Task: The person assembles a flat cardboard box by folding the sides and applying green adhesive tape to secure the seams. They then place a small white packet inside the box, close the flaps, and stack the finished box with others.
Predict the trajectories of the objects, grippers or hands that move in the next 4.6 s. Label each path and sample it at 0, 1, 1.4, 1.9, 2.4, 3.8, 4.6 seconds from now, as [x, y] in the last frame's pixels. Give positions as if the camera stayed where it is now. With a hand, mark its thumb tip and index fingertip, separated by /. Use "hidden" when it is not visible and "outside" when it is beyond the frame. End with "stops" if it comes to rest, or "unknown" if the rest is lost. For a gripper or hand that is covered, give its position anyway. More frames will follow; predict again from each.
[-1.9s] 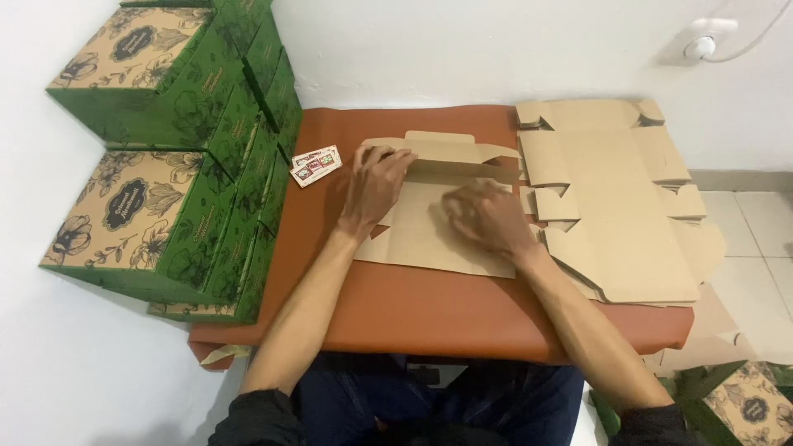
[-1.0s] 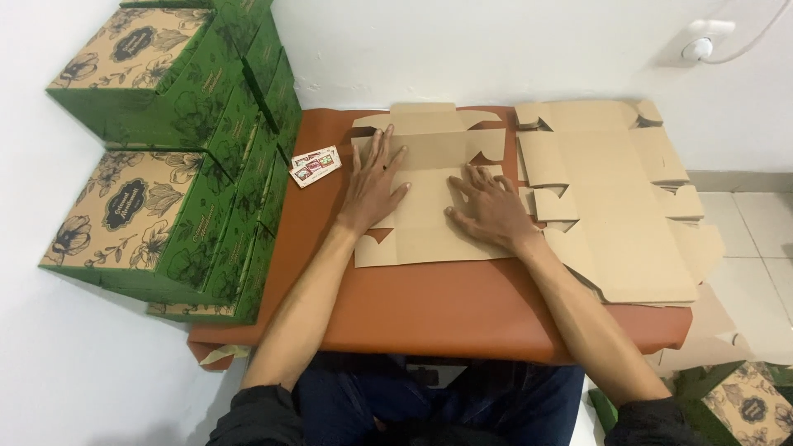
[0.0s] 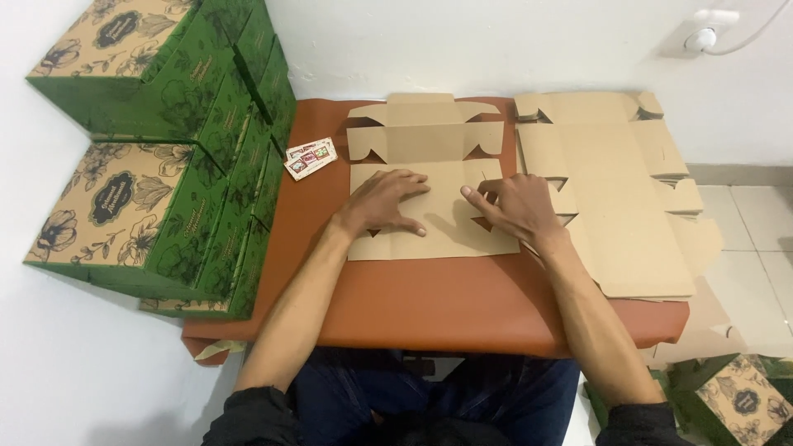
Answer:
left hand: [426, 238]/[432, 190] [390, 186]/[368, 217] [406, 191]/[406, 201] [423, 233]/[422, 229] [396, 233]/[387, 233] [413, 223]/[417, 222] [433, 206]/[429, 173]
right hand: [463, 192]/[484, 206] [456, 255]/[445, 235] [456, 256]/[443, 235] [455, 258]/[444, 234] [463, 214]/[470, 226] [464, 223]/[469, 218] [431, 208]/[437, 175]

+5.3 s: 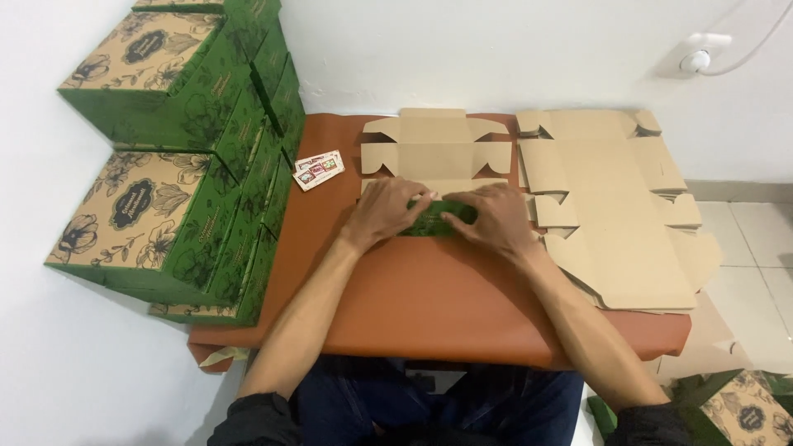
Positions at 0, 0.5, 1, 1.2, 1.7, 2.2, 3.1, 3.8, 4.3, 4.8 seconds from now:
green and brown floral cardboard box: [436, 183] [436, 196] [435, 197] [435, 198] [431, 197] [431, 197] [436, 196] [438, 196] [420, 199] [430, 184]
left hand: [436, 194]/[427, 204] [421, 241]/[424, 203] [422, 248]/[428, 206] [421, 247]/[428, 207] [414, 234]/[425, 203] [386, 178]/[380, 177] [426, 203]/[425, 183] [422, 246]/[397, 168] [375, 223]/[379, 179] [376, 192]/[377, 153]
right hand: [445, 217]/[449, 201] [458, 228]/[458, 226] [485, 192]/[491, 177] [486, 182]/[490, 173] [457, 200]/[449, 177] [437, 215]/[439, 191] [441, 211]/[438, 189] [494, 178]/[487, 159] [511, 154]/[523, 144] [540, 162]/[538, 151]

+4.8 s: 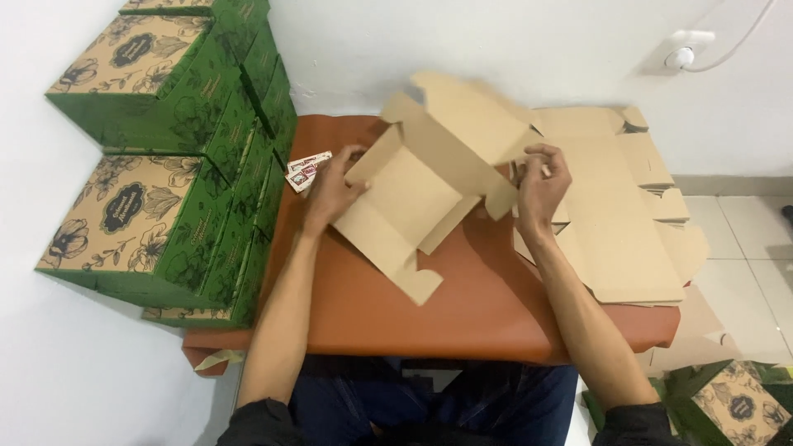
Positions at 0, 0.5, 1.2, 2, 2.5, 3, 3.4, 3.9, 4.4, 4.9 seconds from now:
green and brown floral cardboard box: [421, 183] [441, 185] [470, 179] [461, 176] [456, 178] [456, 178] [451, 176] [451, 174] [445, 171] [443, 172]
left hand: [368, 192]/[368, 154] [373, 174]/[362, 149] [365, 191]/[382, 163] [426, 207]/[417, 200] [430, 208]/[429, 193] [433, 215]/[436, 196] [426, 208]/[425, 199] [423, 208]/[426, 193] stops
right hand: [529, 160]/[527, 149] [461, 240]/[449, 213] [466, 213]/[466, 211] [450, 209]/[448, 203] [441, 206]/[436, 200] [447, 215]/[441, 189] [505, 223]/[468, 179] [517, 226]/[489, 198] [459, 200]/[457, 194] [450, 208]/[458, 199]

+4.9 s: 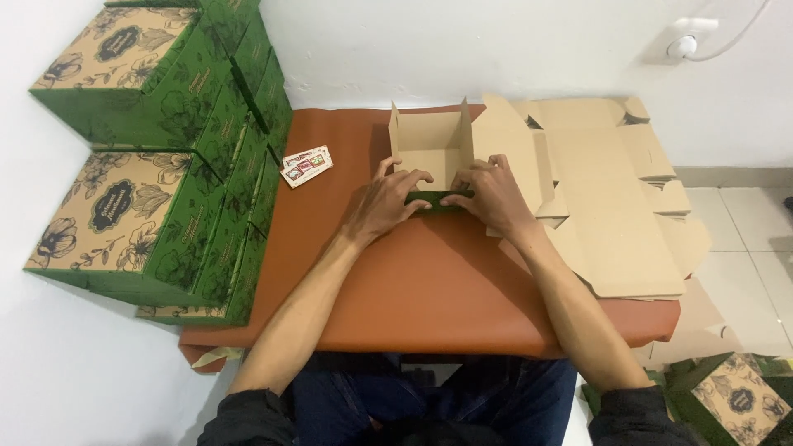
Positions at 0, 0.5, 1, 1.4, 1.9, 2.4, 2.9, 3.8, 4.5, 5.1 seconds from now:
green and brown floral cardboard box: [439, 165] [426, 153] [431, 173] [433, 183] [428, 178] [419, 176] stops
left hand: [422, 205]/[427, 183] [432, 200]/[433, 184] [387, 161]/[400, 162] [366, 179]/[394, 173] [394, 198]/[395, 196] [417, 204]/[415, 192] [410, 214]/[422, 170] [384, 203]/[405, 211] [367, 219]/[402, 219] [405, 199]/[396, 195]
right hand: [447, 202]/[454, 193] [440, 185]/[442, 175] [466, 200]/[474, 198] [494, 184]/[483, 170] [494, 168]/[477, 161] [449, 224]/[451, 215] [451, 201]/[457, 190] [442, 207]/[450, 196] stops

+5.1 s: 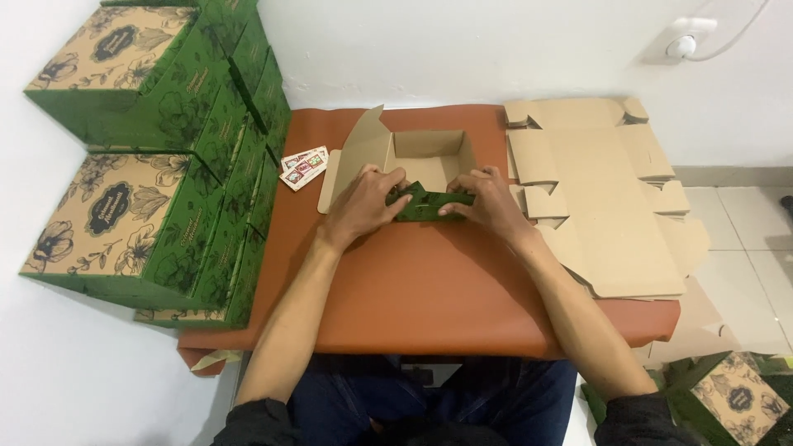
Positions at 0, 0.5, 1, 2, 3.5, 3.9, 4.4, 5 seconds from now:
green and brown floral cardboard box: [420, 176] [421, 176] [424, 174] [431, 181] [435, 178] [437, 172] [434, 171] [438, 178]
small white printed card: [306, 170] [306, 170] [306, 170] [314, 162] [430, 200] stops
left hand: [406, 200]/[396, 196] [413, 202]/[414, 190] [417, 211]/[420, 205] [314, 193]/[317, 180] [369, 141]/[365, 142] [365, 143]/[361, 126] [379, 161]/[383, 123] [387, 163]/[393, 130]
right hand: [444, 211]/[450, 196] [442, 214]/[448, 197] [429, 217]/[445, 199] [476, 184]/[470, 180] [500, 147]/[505, 132] [498, 144]/[515, 133] [491, 162]/[491, 147] [487, 174]/[485, 134]

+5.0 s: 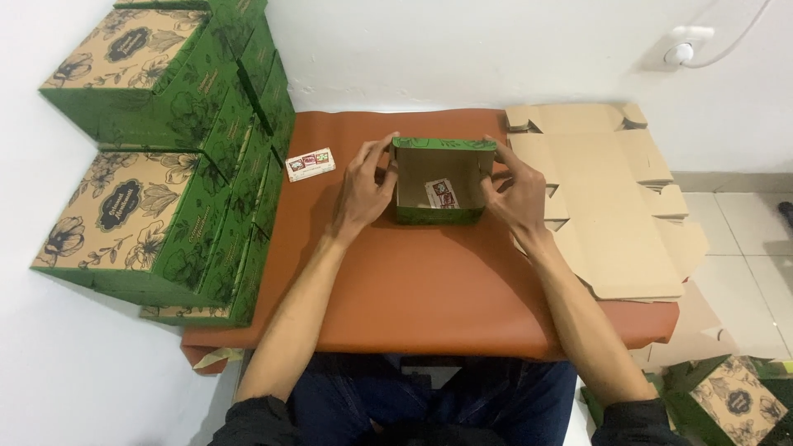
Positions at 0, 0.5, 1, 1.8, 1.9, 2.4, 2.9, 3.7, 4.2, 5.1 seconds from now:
left hand: [391, 165]/[398, 133] [393, 163]/[399, 132] [388, 161]/[398, 133] [401, 164]/[399, 137] [400, 164]/[398, 137] [397, 162]/[399, 137] [398, 165]/[399, 138] [415, 198]/[424, 170] [408, 188]/[423, 176] [406, 223]/[413, 161]
right hand: [489, 176]/[487, 137] [489, 170]/[482, 137] [497, 164]/[488, 137] [487, 173]/[489, 121] [484, 178]/[478, 127] [490, 166]/[486, 131] [483, 186]/[474, 147] [462, 192]/[459, 151] [462, 190]/[443, 169] [448, 213]/[441, 169]

